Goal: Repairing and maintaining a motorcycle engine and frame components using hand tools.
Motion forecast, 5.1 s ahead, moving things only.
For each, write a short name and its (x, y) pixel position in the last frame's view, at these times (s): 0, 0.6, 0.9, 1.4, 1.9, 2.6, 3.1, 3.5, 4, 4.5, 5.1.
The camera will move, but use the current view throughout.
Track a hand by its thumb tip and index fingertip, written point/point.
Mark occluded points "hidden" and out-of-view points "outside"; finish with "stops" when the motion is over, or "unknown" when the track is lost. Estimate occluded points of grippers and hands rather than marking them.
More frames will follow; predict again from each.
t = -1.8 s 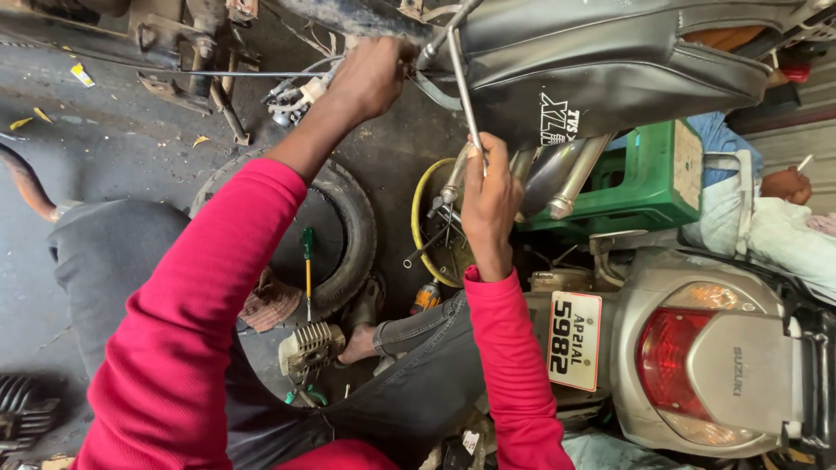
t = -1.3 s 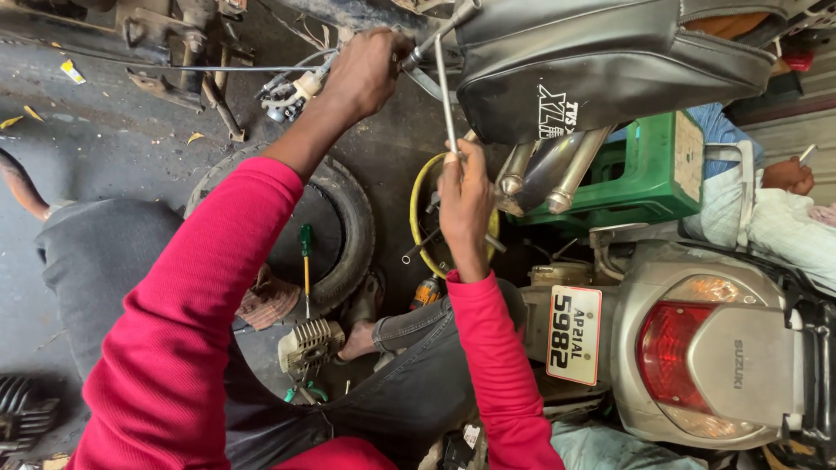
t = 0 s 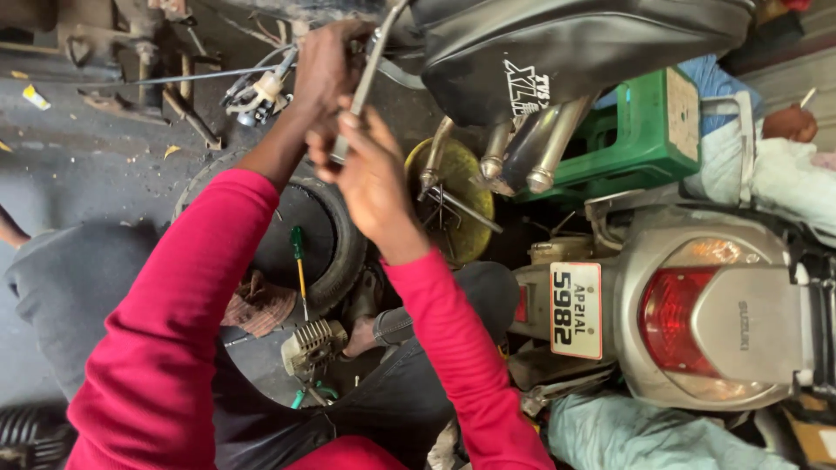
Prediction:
metal T-shaped socket wrench: (371, 65) outside (333, 6) (509, 81) (547, 85) (591, 78) (515, 52) (450, 60) (421, 65) (420, 60) (414, 60)
left hand: (353, 54)/(367, 27) (360, 59)/(355, 32) (265, 75)/(274, 65) (379, 39)/(375, 37) (378, 41)/(372, 39) (378, 46)/(376, 45) (376, 49)/(368, 42) (375, 49)/(368, 43) (373, 48)/(369, 45) (370, 50)/(368, 44) (365, 42)/(366, 41)
right hand: (350, 119)/(341, 103) (274, 2)/(274, 9) (291, 39)/(295, 36) (437, 163)/(442, 147) (523, 173)/(503, 153) (487, 142)/(492, 122) (507, 125)/(495, 116) (473, 121)/(482, 87) (439, 117)/(444, 86) (446, 106)/(448, 76) (426, 109)/(414, 91)

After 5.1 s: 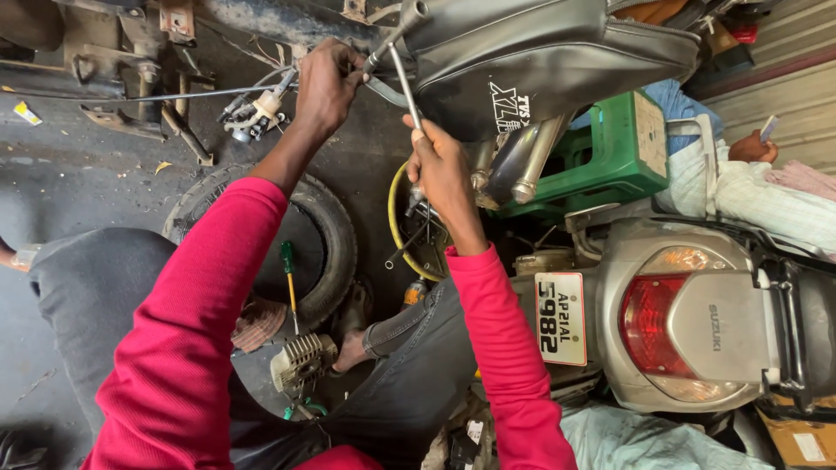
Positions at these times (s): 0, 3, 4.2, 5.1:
metal T-shaped socket wrench: (406, 89) hidden (341, 52) (345, 29)
left hand: (360, 72)/(360, 71) (356, 67)/(366, 51) (358, 55)/(365, 35) (355, 71)/(361, 47)

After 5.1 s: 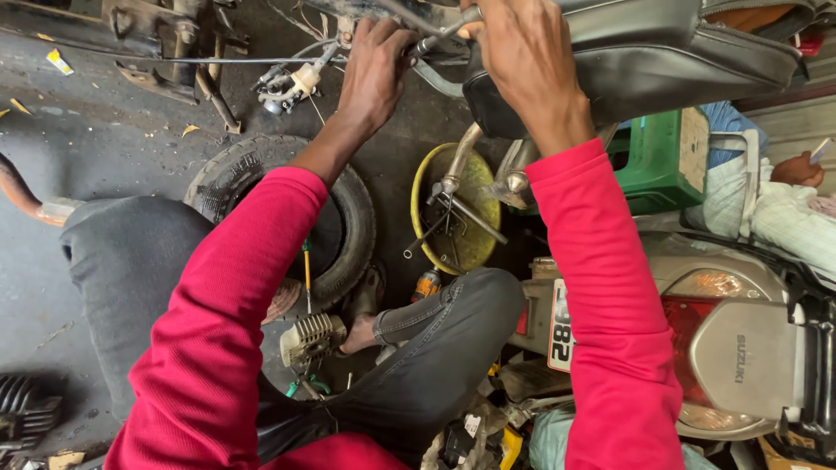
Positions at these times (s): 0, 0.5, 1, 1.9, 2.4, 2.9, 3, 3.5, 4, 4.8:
metal T-shaped socket wrench: (408, 16) (441, 17) (404, 57) (388, 70) (446, 14) (423, 61) (415, 77) (399, 79) (407, 7) hidden
right hand: (471, 19)/(474, 2) outside/(485, 2) (498, 5)/(501, 5) (458, 21)/(459, 0) outside unknown

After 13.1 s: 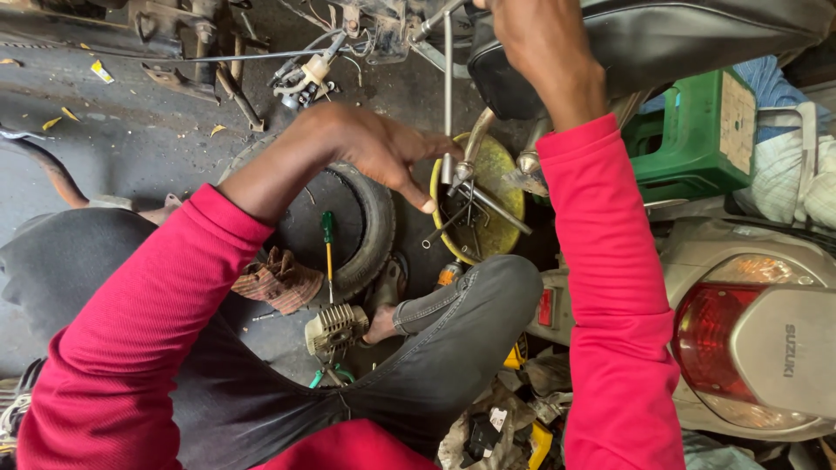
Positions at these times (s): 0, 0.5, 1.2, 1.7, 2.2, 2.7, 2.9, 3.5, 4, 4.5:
metal T-shaped socket wrench: (448, 81) (415, 43) outside outside outside outside outside (538, 106) (535, 119) (395, 58)
left hand: (429, 217)/(457, 157) (388, 112)/(372, 90) outside outside outside outside outside outside/(499, 15) (445, 0)/(462, 21) (324, 45)/(301, 46)

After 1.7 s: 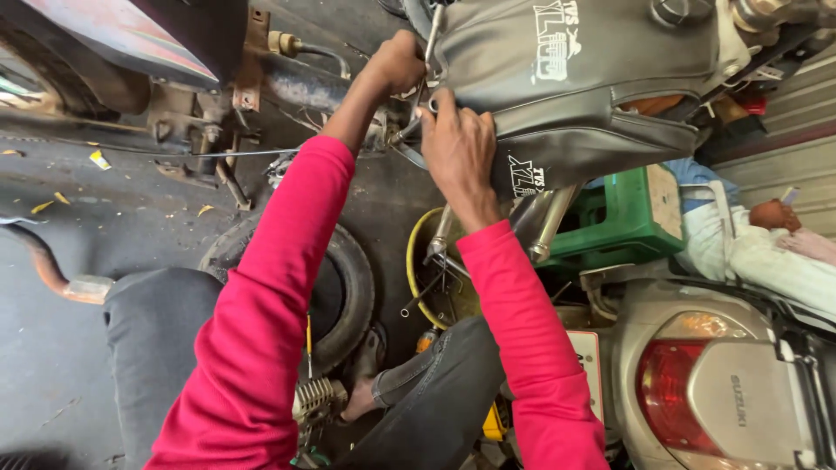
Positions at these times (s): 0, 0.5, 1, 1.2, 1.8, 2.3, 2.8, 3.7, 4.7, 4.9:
metal T-shaped socket wrench: (431, 42) (419, 64) (420, 82) (428, 92) (476, 210) (474, 220) (361, 176) (355, 145) (357, 142) (361, 151)
left hand: (429, 68)/(422, 61) (415, 64)/(414, 62) (411, 34)/(412, 50) (394, 16)/(404, 37) (425, 125)/(440, 144) (397, 140)/(412, 151) (304, 170)/(285, 171) (304, 183)/(296, 163) (307, 185)/(299, 168) (321, 205)/(313, 187)
right hand: (420, 109)/(438, 100) (424, 116)/(439, 103) (453, 102)/(464, 90) (487, 133)/(493, 118) (549, 255)/(555, 240) (555, 258)/(560, 245) (464, 155)/(457, 143) (437, 93)/(418, 87) unknown

